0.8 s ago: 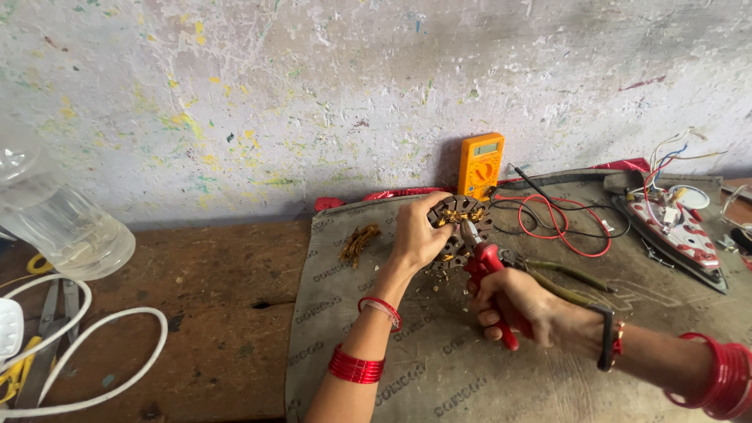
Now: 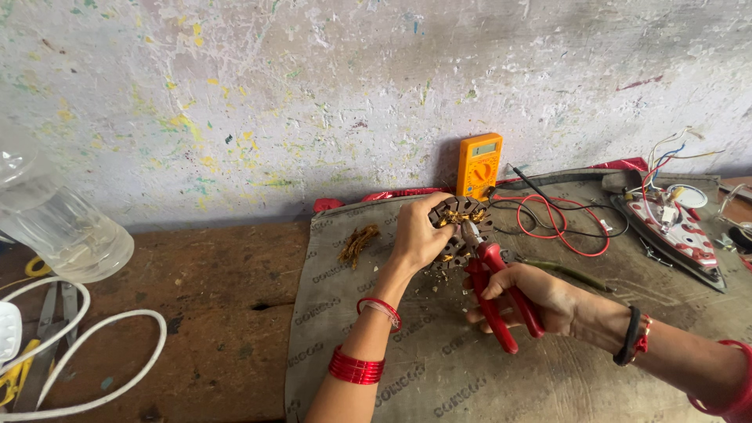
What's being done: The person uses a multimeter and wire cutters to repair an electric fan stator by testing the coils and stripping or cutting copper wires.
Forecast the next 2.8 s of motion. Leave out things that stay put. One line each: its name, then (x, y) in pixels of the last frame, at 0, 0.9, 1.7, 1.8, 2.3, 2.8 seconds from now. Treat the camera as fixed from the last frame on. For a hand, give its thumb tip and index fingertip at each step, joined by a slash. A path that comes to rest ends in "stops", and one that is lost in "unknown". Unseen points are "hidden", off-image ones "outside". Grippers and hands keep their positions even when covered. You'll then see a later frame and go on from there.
red-handled wire cutters: (496, 282) (493, 283) (496, 281) (494, 282) (493, 277) (511, 267)
right hand: (488, 291)/(477, 291) (488, 294)/(472, 291) (484, 289)/(482, 290) (481, 289)/(482, 289) (487, 293)/(482, 290) (507, 291)/(515, 269)

